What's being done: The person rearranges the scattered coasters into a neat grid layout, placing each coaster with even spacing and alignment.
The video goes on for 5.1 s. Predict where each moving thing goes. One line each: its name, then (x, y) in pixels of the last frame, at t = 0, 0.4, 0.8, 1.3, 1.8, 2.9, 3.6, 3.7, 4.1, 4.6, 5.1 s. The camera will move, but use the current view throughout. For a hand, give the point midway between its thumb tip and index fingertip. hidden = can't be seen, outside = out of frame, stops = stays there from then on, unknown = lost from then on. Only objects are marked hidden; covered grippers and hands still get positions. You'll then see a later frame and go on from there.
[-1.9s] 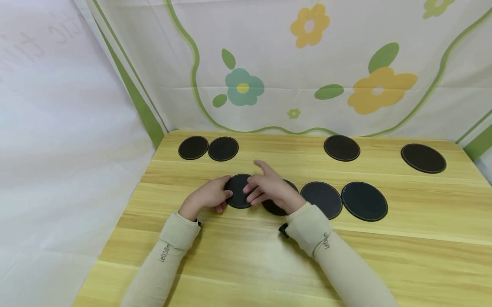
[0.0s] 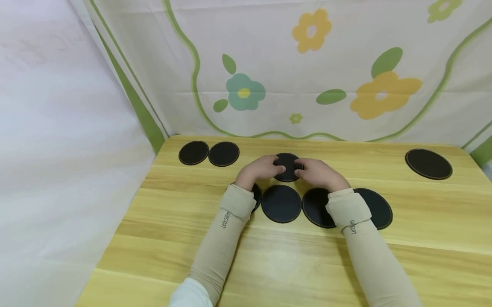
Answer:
round black coaster: (288, 167) (288, 168) (288, 163) (297, 152) (296, 145) (270, 167) (245, 208) (242, 213) (238, 239) (239, 245) (239, 244)
left hand: (282, 161) (284, 159) (281, 155) (283, 147) (280, 135) (261, 153) (244, 196) (242, 201) (234, 223) (228, 233) (233, 213)
right hand: (294, 166) (292, 161) (302, 149) (308, 136) (309, 130) (280, 159) (254, 210) (252, 214) (249, 224) (246, 241) (250, 258)

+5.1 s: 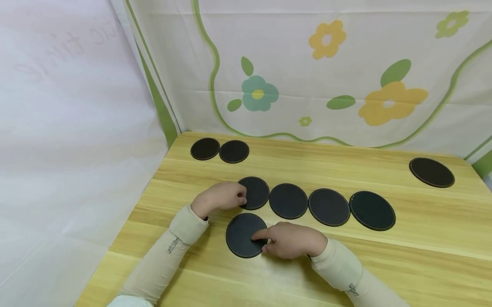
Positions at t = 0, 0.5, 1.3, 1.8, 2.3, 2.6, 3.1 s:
round black coaster: (234, 151) (234, 151) (234, 151) (234, 151) (240, 153) (264, 164) hidden
left hand: (243, 206) (248, 203) (253, 206) (250, 168) (248, 157) (266, 162) unknown
right hand: (257, 249) (257, 247) (256, 247) (248, 249) (261, 207) (278, 152) unknown

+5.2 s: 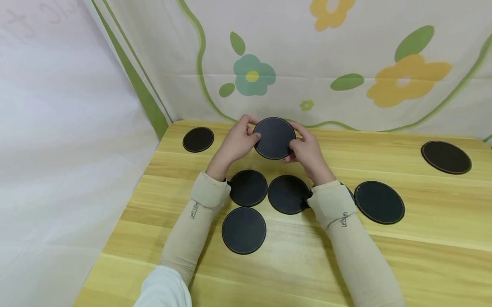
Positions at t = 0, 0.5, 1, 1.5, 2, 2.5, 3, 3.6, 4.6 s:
round black coaster: (274, 138) (279, 144) (287, 162) (291, 174) (288, 184) (297, 196) (298, 203) (311, 207) (305, 211)
left hand: (260, 127) (266, 139) (269, 158) (271, 171) (275, 179) (286, 188) (286, 195) (298, 195) (295, 197)
right hand: (290, 132) (296, 135) (304, 151) (306, 164) (301, 172) (310, 184) (308, 190) (318, 194) (315, 198)

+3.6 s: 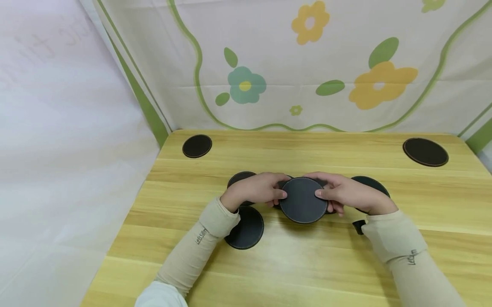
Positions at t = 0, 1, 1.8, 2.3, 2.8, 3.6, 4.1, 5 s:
round black coaster: (303, 200) (298, 205) (300, 209) (297, 233) (291, 238) (287, 237) stops
left hand: (291, 189) (289, 192) (299, 211) (304, 235) (292, 239) (286, 230) stops
right hand: (309, 187) (307, 192) (309, 197) (309, 216) (307, 220) (303, 223) (301, 222) (299, 220)

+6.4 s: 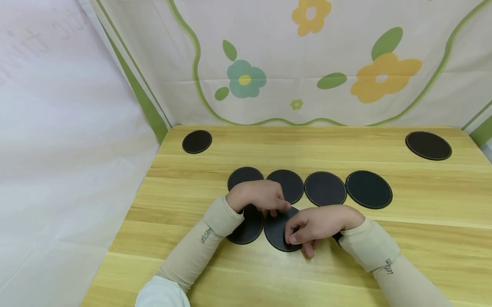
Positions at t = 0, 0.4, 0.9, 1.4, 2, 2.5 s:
round black coaster: (197, 142) (197, 142) (197, 142) (197, 140) (237, 142) (247, 142)
left hand: (285, 213) (287, 212) (284, 209) (211, 141) (238, 154) (241, 141)
right hand: (293, 246) (289, 250) (286, 251) (294, 212) (294, 174) (276, 131)

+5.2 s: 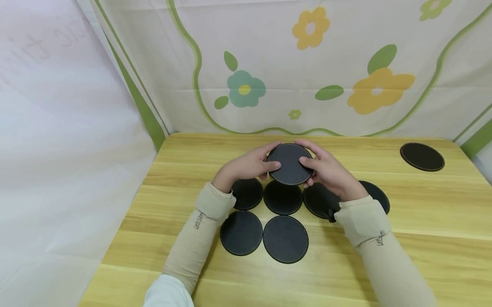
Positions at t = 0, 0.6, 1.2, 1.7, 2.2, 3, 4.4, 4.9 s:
round black coaster: (291, 164) (305, 181) (313, 196) (324, 216) (337, 226) (339, 242) (335, 247) (336, 247)
left hand: (283, 153) (297, 170) (307, 184) (316, 202) (326, 214) (327, 240) (332, 261) (332, 258)
right hand: (298, 150) (312, 168) (320, 184) (331, 201) (346, 214) (345, 230) stops

